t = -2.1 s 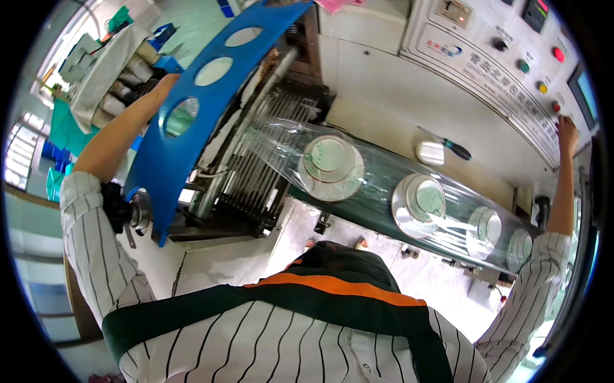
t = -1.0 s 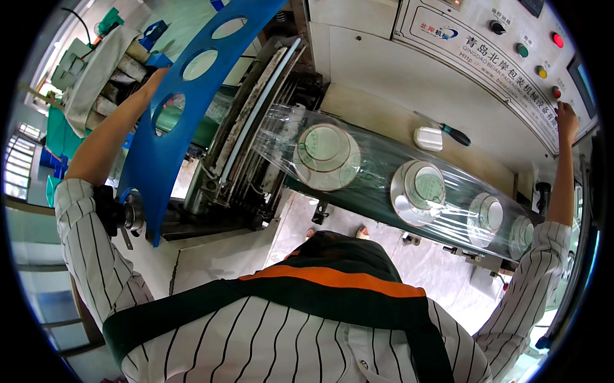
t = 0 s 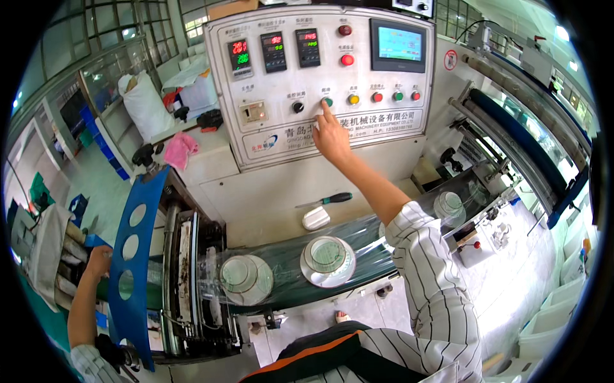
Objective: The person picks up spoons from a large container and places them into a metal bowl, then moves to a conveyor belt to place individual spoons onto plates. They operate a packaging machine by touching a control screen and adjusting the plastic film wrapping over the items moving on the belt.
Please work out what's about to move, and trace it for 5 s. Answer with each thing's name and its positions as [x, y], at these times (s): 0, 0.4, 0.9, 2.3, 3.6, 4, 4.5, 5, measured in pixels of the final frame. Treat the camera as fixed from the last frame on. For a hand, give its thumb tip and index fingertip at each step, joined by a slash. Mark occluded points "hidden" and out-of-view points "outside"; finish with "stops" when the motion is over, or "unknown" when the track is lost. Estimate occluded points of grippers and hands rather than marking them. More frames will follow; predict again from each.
left hand: [110, 258]/[114, 255] [107, 257]/[109, 251] [104, 261]/[105, 257] [111, 236]/[111, 240] unknown
right hand: [316, 131]/[318, 120] [318, 134]/[321, 129] [371, 116]/[375, 108] [429, 92]/[427, 91] [425, 90]/[423, 92] [428, 92]/[425, 93] [455, 136]/[453, 126] [378, 351]/[380, 347]

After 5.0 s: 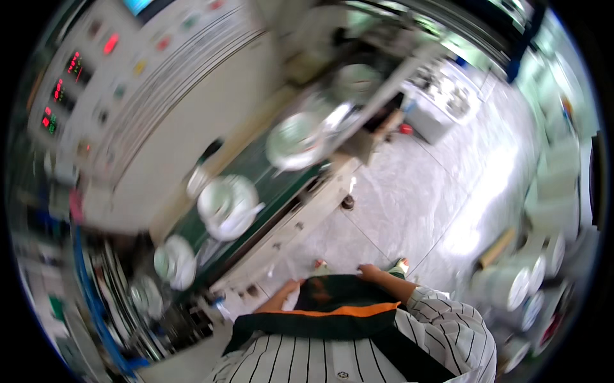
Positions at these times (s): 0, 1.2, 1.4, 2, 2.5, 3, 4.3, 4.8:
metal bowl of white spoons: hidden hidden hidden [508, 10] [508, 10] [508, 10] [510, 24] [525, 53]
left hand: [303, 277]/[300, 285] [355, 293]/[341, 288] [377, 253]/[368, 253] [521, 126]/[519, 120] [522, 63]/[520, 59] [511, 34]/[508, 32] [518, 36]/[510, 33] [532, 67]/[530, 69]
right hand: [355, 276]/[357, 269] [408, 283]/[406, 284] [411, 264]/[409, 262] [517, 150]/[515, 149] [512, 37]/[514, 34] [500, 22]/[502, 22] [510, 25]/[504, 23] [513, 50]/[512, 48]

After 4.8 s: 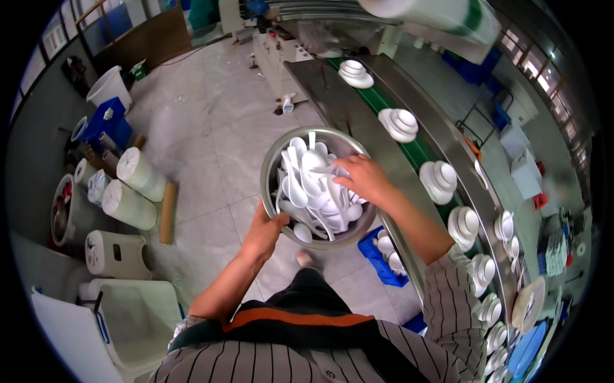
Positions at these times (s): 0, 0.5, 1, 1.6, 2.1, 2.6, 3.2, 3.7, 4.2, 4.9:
metal bowl of white spoons: [319, 187] [291, 139] [285, 157] [287, 146] [289, 127] [289, 127] [302, 133] [307, 141] [339, 175] [363, 201]
white ceramic spoon: hidden hidden hidden hidden [304, 122] [394, 104] hidden hidden hidden hidden
white ceramic spoon: hidden hidden hidden hidden hidden hidden [324, 108] [361, 115] [392, 136] [393, 131]
left hand: [288, 219]/[284, 195] [268, 171]/[264, 156] [261, 186]/[260, 184] [267, 179]/[263, 172] [259, 151]/[261, 138] [253, 143]/[261, 129] [261, 135]/[275, 127] [266, 136]/[283, 130] [293, 175]/[302, 165] [317, 196]/[327, 186]
right hand: [342, 181]/[340, 163] [359, 78]/[361, 77] [370, 74]/[370, 75] [345, 76]/[343, 69] [309, 127]/[312, 123] [391, 102]/[393, 109] [333, 123]/[333, 113] [379, 140]/[382, 135] [398, 144]/[404, 150] [437, 205]/[439, 207]

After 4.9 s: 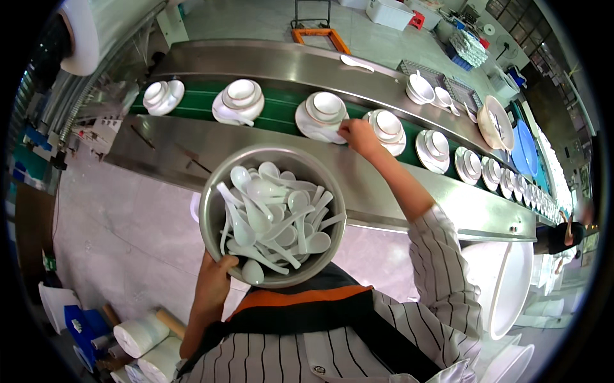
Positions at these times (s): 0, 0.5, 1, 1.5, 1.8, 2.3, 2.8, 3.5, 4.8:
metal bowl of white spoons: [272, 216] [338, 216] [384, 220] [391, 220] [404, 220] [461, 219] [471, 226] [497, 223] [497, 223]
white ceramic spoon: hidden [341, 178] [383, 141] [393, 145] [393, 145] [393, 145] [393, 145] hidden hidden
white ceramic spoon: hidden hidden hidden [443, 162] [424, 158] [442, 163] stops
white ceramic spoon: hidden hidden hidden hidden hidden [501, 221] [497, 182] [501, 183] hidden
white ceramic spoon: hidden hidden hidden hidden hidden hidden hidden [483, 209] [493, 181]
left hand: [236, 261]/[233, 238] [305, 261]/[291, 229] [367, 267]/[351, 239] [370, 259]/[361, 237] [384, 258]/[375, 232] [449, 245]/[445, 224] [467, 243]/[457, 227] [490, 210]/[494, 204] [475, 168]/[470, 169]
right hand: [338, 134]/[341, 133] [367, 178]/[365, 176] [389, 144]/[393, 136] [451, 165]/[450, 163] [434, 162]/[436, 157] [490, 222]/[489, 217] [490, 184]/[490, 180] [508, 227]/[507, 226] [511, 191]/[510, 190]

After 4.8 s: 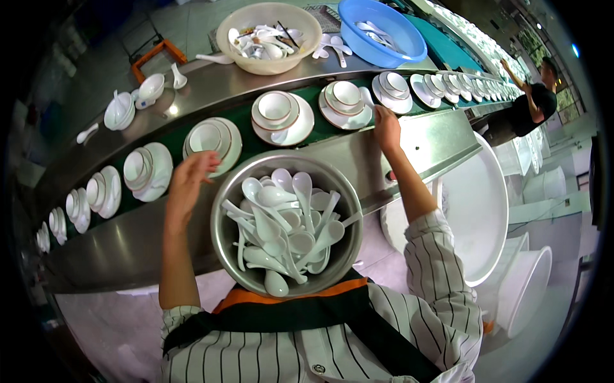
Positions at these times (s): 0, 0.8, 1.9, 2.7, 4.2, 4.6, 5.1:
white ceramic spoon: [365, 107] [286, 138] hidden hidden hidden hidden hidden
white ceramic spoon: hidden [260, 197] [325, 129] [343, 102] hidden hidden hidden
white ceramic spoon: hidden [279, 183] [344, 111] hidden hidden hidden hidden
white ceramic spoon: hidden hidden hidden hidden [425, 143] [425, 135] [390, 86]
left hand: [202, 157]/[210, 156] [252, 190]/[241, 165] [320, 132]/[317, 139] [346, 108]/[336, 99] [420, 148]/[418, 133] [420, 141]/[417, 135] [392, 89]/[387, 87]
right hand: [376, 110]/[376, 108] [309, 186]/[296, 183] [350, 114]/[351, 103] [416, 85]/[418, 87] [437, 87]/[435, 82] [419, 94]/[414, 86] [467, 107]/[466, 104]

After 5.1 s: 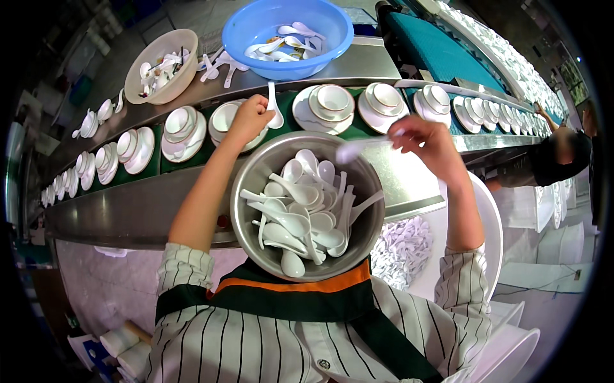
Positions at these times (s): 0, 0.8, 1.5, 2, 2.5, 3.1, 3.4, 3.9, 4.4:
white ceramic spoon: [360, 148] [339, 123] hidden hidden hidden hidden hidden hidden hidden
white ceramic spoon: [363, 207] [368, 206] [390, 122] hidden hidden hidden hidden hidden hidden
white ceramic spoon: hidden hidden [399, 136] [401, 123] [403, 126] hidden hidden hidden hidden
white ceramic spoon: hidden hidden [379, 99] [404, 135] [416, 122] hidden hidden hidden hidden
white ceramic spoon: hidden hidden hidden hidden hidden [394, 166] [396, 154] [394, 117] hidden
white ceramic spoon: hidden hidden hidden hidden hidden hidden hidden [382, 166] [387, 179]
left hand: [274, 112]/[270, 110] [304, 199]/[312, 184] [385, 114]/[380, 111] [404, 144]/[398, 139] [399, 130]/[407, 106] [380, 175]/[379, 166] [380, 161]/[385, 153] [369, 205]/[370, 183] [381, 181]/[389, 175]
right hand: [395, 141]/[392, 137] [383, 199]/[380, 181] [412, 114]/[405, 116] [409, 127]/[419, 127] [422, 131]/[423, 125] [403, 179]/[400, 154] [417, 163]/[415, 154] [394, 124]/[401, 110] [385, 187]/[383, 178]

